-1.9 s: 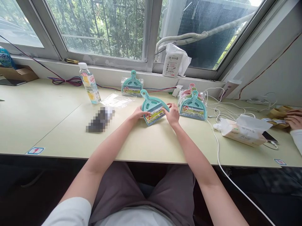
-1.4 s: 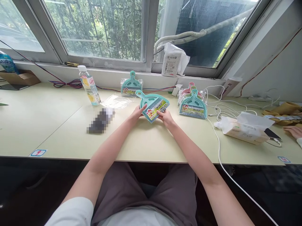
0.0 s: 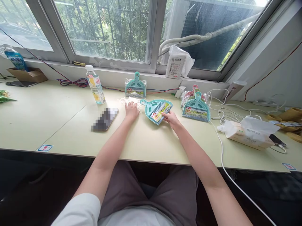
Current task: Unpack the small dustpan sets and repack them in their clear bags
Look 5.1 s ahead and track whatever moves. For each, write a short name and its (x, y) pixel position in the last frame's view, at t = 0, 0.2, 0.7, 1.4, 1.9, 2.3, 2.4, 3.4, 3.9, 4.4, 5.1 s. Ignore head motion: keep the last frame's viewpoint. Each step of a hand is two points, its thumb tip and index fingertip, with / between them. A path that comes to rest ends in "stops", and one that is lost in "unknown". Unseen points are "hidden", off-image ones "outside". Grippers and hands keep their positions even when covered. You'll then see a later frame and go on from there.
teal dustpan and brush set with label card: (158, 110) (157, 112) (156, 112) (156, 110) (159, 104) (159, 102) (160, 103) (163, 99) (156, 104) (161, 104) (156, 108)
clear plastic bag: (130, 102) (129, 104) (137, 99) (140, 100) (140, 92) (151, 93) (152, 93) (157, 92) (151, 94) (138, 91) (128, 91)
left hand: (137, 109)/(137, 104) (134, 110)/(136, 108) (134, 106)/(138, 101) (142, 107)/(148, 103) (139, 99)/(133, 94) (150, 103)/(149, 98) (151, 104)/(152, 101) (154, 107)/(155, 106) (146, 102)/(148, 101) (132, 100)/(132, 96) (125, 100)/(124, 96)
right hand: (162, 113)/(163, 111) (162, 114)/(163, 112) (160, 114)/(161, 112) (160, 113)/(162, 111) (162, 110)/(164, 107) (162, 109)/(164, 107) (163, 109)/(165, 107) (167, 106)/(169, 101) (161, 109)/(164, 107) (165, 110)/(168, 108) (162, 113)/(163, 110)

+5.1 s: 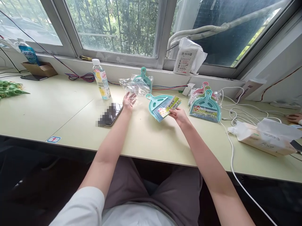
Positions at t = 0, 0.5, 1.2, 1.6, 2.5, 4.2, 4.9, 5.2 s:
teal dustpan and brush set with label card: (162, 105) (163, 107) (163, 108) (164, 107) (159, 109) (162, 103) (164, 100) (166, 97)
clear plastic bag: (134, 86) (132, 91) (128, 98) (129, 98) (134, 101) (145, 89) (156, 89) (163, 88)

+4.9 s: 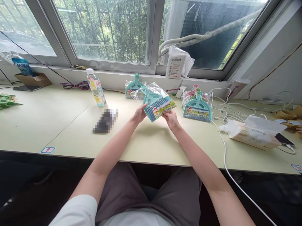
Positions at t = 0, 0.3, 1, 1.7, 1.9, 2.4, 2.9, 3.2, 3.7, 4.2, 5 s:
teal dustpan and brush set with label card: (158, 104) (160, 101) (161, 102) (166, 102) (166, 102) (166, 104) (162, 104) (163, 105) (163, 106) (162, 104) (153, 104)
clear plastic bag: (149, 94) (156, 93) (154, 95) (164, 100) (164, 100) (165, 104) (161, 105) (162, 106) (162, 107) (161, 106) (153, 106)
left hand: (148, 103)/(151, 102) (151, 104)/(154, 102) (157, 112)/(153, 100) (165, 116)/(163, 108) (164, 114)/(164, 110) (159, 110)/(156, 105) (156, 111)/(152, 107) (159, 113)/(156, 109) (158, 111)/(157, 111) (156, 111)/(155, 110) (147, 109)/(147, 107)
right hand: (162, 111)/(164, 108) (165, 110)/(167, 107) (165, 109)/(167, 107) (173, 106)/(174, 105) (173, 107)/(174, 106) (171, 109)/(173, 108) (164, 113)/(170, 107) (165, 112)/(172, 108) (165, 112)/(170, 108) (167, 111)/(169, 109) (173, 110)/(171, 106)

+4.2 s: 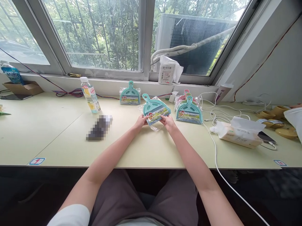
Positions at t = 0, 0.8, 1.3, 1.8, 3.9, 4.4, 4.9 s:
teal dustpan and brush set with label card: (155, 109) (147, 109) (149, 112) (152, 112) (190, 114) (189, 109) (188, 105)
clear plastic bag: (155, 111) (147, 111) (149, 113) (152, 112) (190, 114) (189, 110) (188, 106)
left hand: (150, 116)/(149, 115) (141, 114)/(142, 112) (142, 116)/(144, 116) (147, 118)/(148, 118) (147, 119)/(150, 119) stops
right hand: (160, 115)/(163, 113) (167, 114)/(164, 111) (162, 113)/(161, 114) (163, 113)/(162, 114) (196, 123)/(203, 119) unknown

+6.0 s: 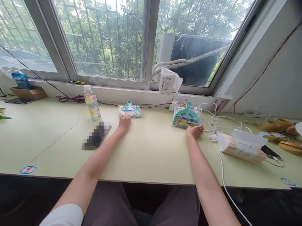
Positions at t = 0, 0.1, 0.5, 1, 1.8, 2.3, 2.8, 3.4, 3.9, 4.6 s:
teal dustpan and brush set with label card: (186, 117) (187, 116) (187, 117) (187, 118) (187, 118) (187, 119) (188, 114) (191, 110) (191, 110) (190, 114)
clear plastic bag: (186, 118) (187, 117) (187, 118) (187, 118) (187, 119) (187, 119) (188, 114) (191, 111) (191, 110) (191, 115)
teal dustpan and brush set: (130, 111) (131, 111) (141, 125) (140, 128) (142, 128) (142, 129) (143, 129) stops
clear plastic bag: (130, 112) (131, 112) (141, 126) (140, 129) (142, 130) (142, 130) (143, 130) stops
colorful printed label card: (132, 114) (133, 115) (143, 128) (141, 132) (143, 132) (143, 132) (143, 132) (145, 132) stops
left hand: (129, 120)/(132, 121) (131, 121)/(134, 123) (141, 130)/(143, 131) (131, 127)/(126, 121) (133, 128)/(130, 123) (134, 128)/(131, 124) (134, 128)/(131, 124) (135, 128)/(133, 124) stops
right hand: (191, 127)/(202, 124) (192, 127)/(202, 123) (190, 128)/(200, 123) (187, 128)/(195, 120) (184, 126)/(195, 120) (179, 127)/(191, 118) (181, 121)/(193, 115) (187, 119)/(198, 115) (186, 118)/(198, 113) (189, 125)/(199, 119)

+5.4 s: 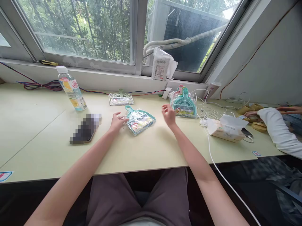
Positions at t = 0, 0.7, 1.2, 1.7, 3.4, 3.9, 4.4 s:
teal dustpan and brush set: (140, 120) (135, 122) (137, 122) (131, 114) (157, 106) (139, 116) hidden
clear plastic bag: (140, 121) (135, 123) (137, 124) (130, 114) (102, 101) stops
colorful printed label card: (141, 123) (135, 128) (136, 127) (133, 119) (161, 110) (147, 122) (158, 119)
left hand: (129, 119)/(121, 112) (123, 117)/(116, 108) (129, 121)/(125, 116) (118, 110)/(112, 109) (108, 106)/(108, 106) (133, 120)/(132, 116) unknown
right hand: (163, 110)/(162, 108) (137, 133)/(141, 131) (139, 130)/(141, 130) (139, 124)/(140, 128) (159, 111)/(163, 109) (145, 122)/(145, 118) (160, 111)/(166, 106)

